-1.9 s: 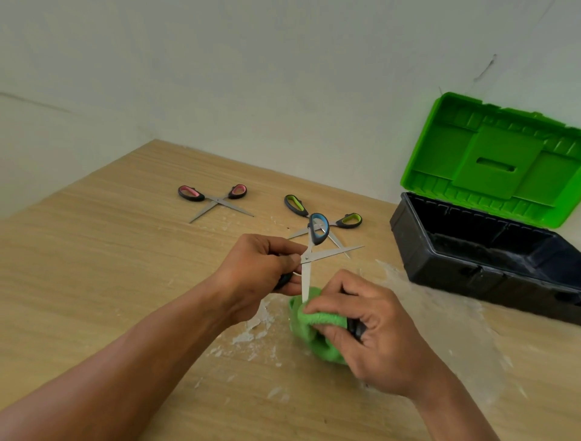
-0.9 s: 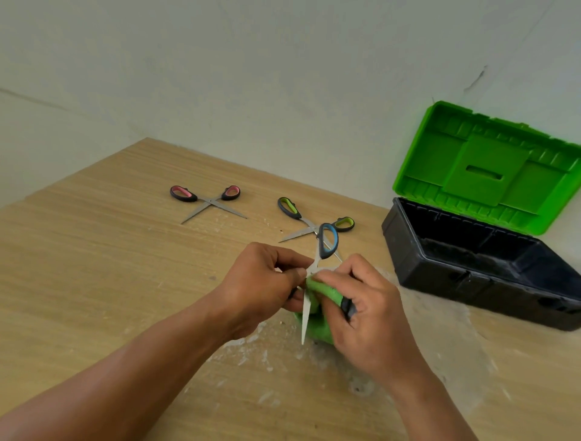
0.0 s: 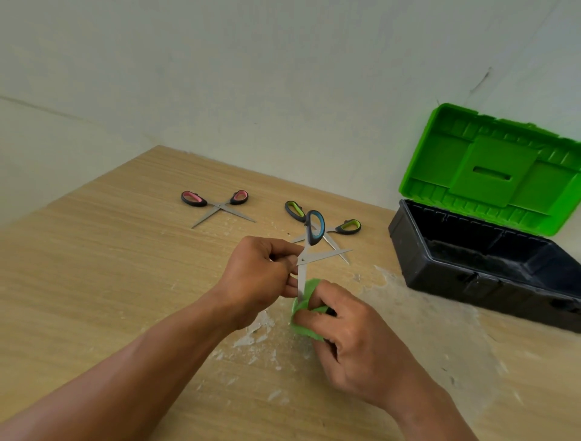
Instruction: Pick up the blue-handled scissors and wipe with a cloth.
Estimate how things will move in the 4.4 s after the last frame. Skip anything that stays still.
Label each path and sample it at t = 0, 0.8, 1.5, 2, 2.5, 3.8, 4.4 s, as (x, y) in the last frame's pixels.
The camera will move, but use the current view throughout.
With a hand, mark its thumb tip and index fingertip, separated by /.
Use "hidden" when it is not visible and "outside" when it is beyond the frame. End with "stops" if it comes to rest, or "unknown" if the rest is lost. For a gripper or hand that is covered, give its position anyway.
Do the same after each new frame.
blue-handled scissors: (303, 260) (323, 268) (315, 267) (304, 237) (324, 239) (445, 225) (513, 214)
green cloth: (309, 316) (331, 301) (320, 319) (368, 286) (341, 304) (349, 328) (349, 328)
left hand: (288, 258)/(304, 255) (307, 271)/(325, 264) (299, 267)/(312, 261) (292, 242)/(300, 234) (311, 242)/(315, 239) (410, 223)/(407, 220) (493, 232)/(487, 219)
right hand: (314, 332)/(293, 322) (325, 291)/(326, 270) (319, 307)/(310, 292) (400, 274)/(411, 268) (356, 332)/(359, 294) (429, 244)/(430, 239) (498, 204)/(499, 200)

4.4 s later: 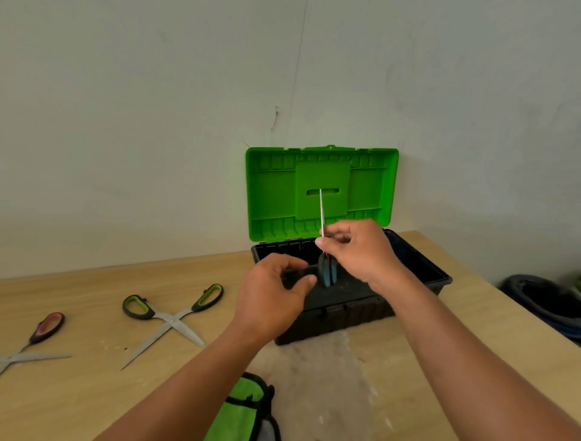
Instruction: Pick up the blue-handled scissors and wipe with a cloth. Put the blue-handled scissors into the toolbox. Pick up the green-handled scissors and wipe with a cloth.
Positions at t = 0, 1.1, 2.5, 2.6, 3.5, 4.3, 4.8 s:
blue-handled scissors: (325, 249) hidden (365, 271) stops
green cloth: (241, 411) (241, 411) (245, 351) (236, 357) (219, 390) (198, 404) (192, 411)
green-handled scissors: (172, 320) (172, 320) (114, 357) (115, 367) (117, 411) (104, 413) (68, 398)
left hand: (314, 275)/(307, 260) (268, 288)/(266, 260) (101, 376)/(108, 371) (107, 387)/(113, 380) (112, 424)/(119, 408) (95, 423)/(103, 409) (60, 412)/(74, 389)
right hand: (315, 239)/(318, 230) (301, 250)/(295, 246) (237, 351)/(228, 335) (227, 361)/(215, 340) (152, 414)/(146, 398) outside/(139, 434) outside

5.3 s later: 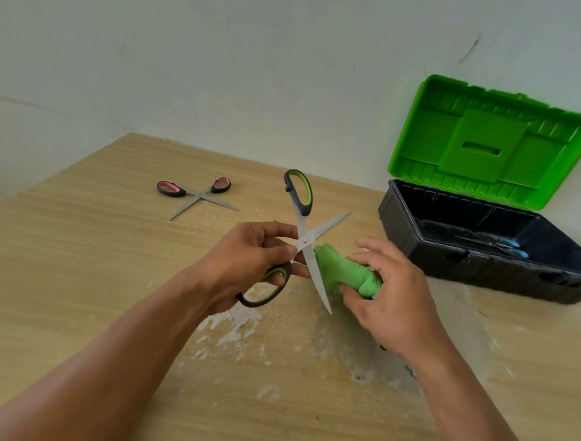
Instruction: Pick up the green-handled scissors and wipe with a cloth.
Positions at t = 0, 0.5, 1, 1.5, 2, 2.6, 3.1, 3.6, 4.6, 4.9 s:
green cloth: (345, 275) (334, 288) (336, 306) (323, 295) (332, 299) (324, 297) (326, 308) (323, 323) (334, 297) (301, 291)
green-handled scissors: (305, 241) (304, 245) (314, 249) (309, 250) (312, 249) (310, 247) (298, 241) (293, 239) (302, 243) (295, 251)
left hand: (294, 252)/(307, 239) (295, 253)/(307, 240) (304, 259)/(316, 242) (299, 257)/(313, 243) (300, 258)/(311, 242) (298, 256)/(311, 244) (289, 248)/(301, 240) (283, 248)/(294, 238) (289, 255)/(301, 248) (281, 258)/(291, 250)
right hand: (341, 289)/(344, 254) (322, 293)/(315, 267) (327, 274)/(324, 250) (318, 278)/(314, 264) (327, 269)/(318, 255) (321, 271)/(311, 257) (318, 286)/(305, 273) (318, 303)/(299, 290) (321, 289)/(316, 257) (305, 295)/(287, 279)

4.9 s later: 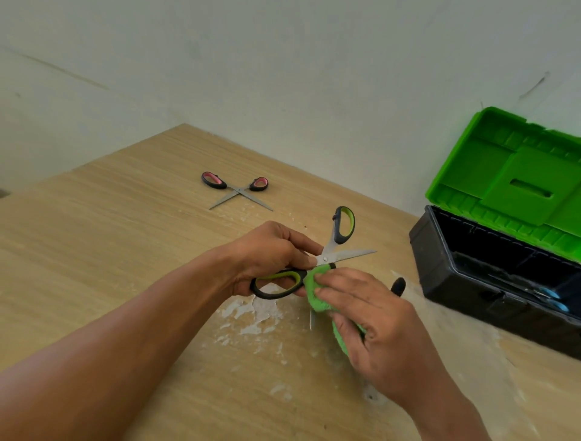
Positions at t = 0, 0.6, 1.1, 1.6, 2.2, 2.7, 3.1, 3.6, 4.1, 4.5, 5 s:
green cloth: (327, 298) (333, 291) (324, 291) (322, 294) (301, 314) (309, 315) (374, 301) (374, 271) (392, 268) (425, 269) (380, 299)
green-handled scissors: (325, 259) (322, 255) (321, 244) (325, 247) (327, 246) (326, 257) (333, 245) (350, 268) (357, 274) (356, 277) (356, 270)
left hand: (310, 263)/(321, 257) (304, 259)/(318, 254) (307, 252)/(327, 253) (311, 255)/(331, 254) (311, 257)/(325, 248) (309, 262)/(324, 255) (319, 252)/(334, 243) (346, 272)/(353, 263) (346, 281)/(359, 275) (344, 284)/(356, 277) (349, 279)/(359, 270)
right hand: (331, 303)/(315, 284) (341, 301)/(326, 280) (328, 298)/(323, 272) (322, 300)/(319, 275) (312, 320)/(306, 298) (317, 319)/(306, 304) (372, 293)/(365, 268) (372, 284)/(369, 259) (389, 280)/(385, 255) (415, 281)/(417, 253) (387, 269)/(385, 254)

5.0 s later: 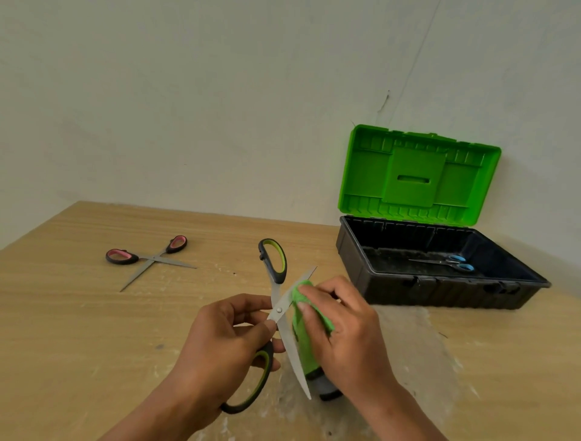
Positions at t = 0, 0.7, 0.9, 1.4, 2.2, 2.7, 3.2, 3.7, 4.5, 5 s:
green cloth: (310, 329) (305, 332) (311, 332) (304, 335) (311, 332) (314, 331) (318, 328) (326, 323) (300, 320) (293, 329)
left hand: (275, 321)/(281, 309) (272, 320)/(281, 310) (275, 325)/(286, 314) (272, 330)/(285, 320) (272, 322)/(285, 309) (273, 330)/(297, 311) (270, 332)/(293, 315) (273, 329)/(289, 314) (270, 325)/(286, 310) (268, 319)/(280, 312)
right hand: (308, 297)/(304, 282) (305, 302)/(299, 283) (312, 299)/(307, 281) (303, 307)/(297, 288) (312, 298)/(307, 281) (308, 313)/(302, 291) (312, 307)/(305, 287) (323, 293)/(319, 278) (295, 320)/(290, 299) (284, 318)/(284, 301)

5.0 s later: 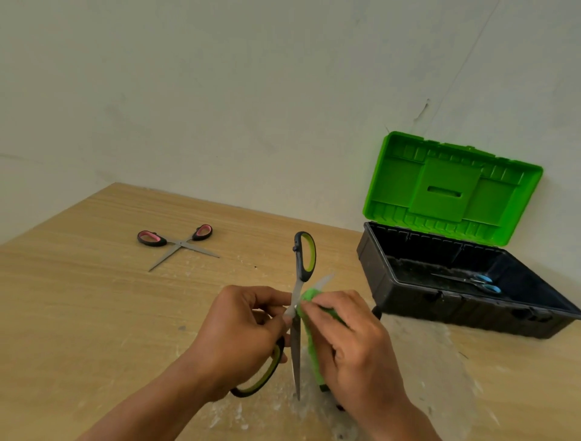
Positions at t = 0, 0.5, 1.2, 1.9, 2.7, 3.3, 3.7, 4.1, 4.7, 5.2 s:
green cloth: (314, 327) (322, 325) (336, 320) (348, 324) (338, 335) (345, 329) (325, 326) (333, 327) (325, 327) (336, 328)
green-handled scissors: (294, 309) (301, 302) (304, 306) (279, 287) (275, 285) (293, 302) (292, 299) (296, 304) (304, 309) (309, 314)
left hand: (291, 315)/(304, 308) (291, 316)/(304, 307) (299, 323)/(310, 315) (276, 296)/(278, 288) (280, 298)/(275, 279) (279, 317)/(296, 287) (283, 314)/(289, 285) (288, 314)/(295, 295) (292, 330)/(308, 300) (292, 332)/(309, 313)
right hand: (306, 316)/(306, 299) (325, 304)/(324, 286) (337, 294)/(338, 275) (358, 289)/(348, 280) (338, 314)/(333, 287) (338, 306)/(339, 279) (318, 309)/(317, 285) (335, 301)/(330, 278) (319, 318)/(313, 294) (332, 311)/(330, 285)

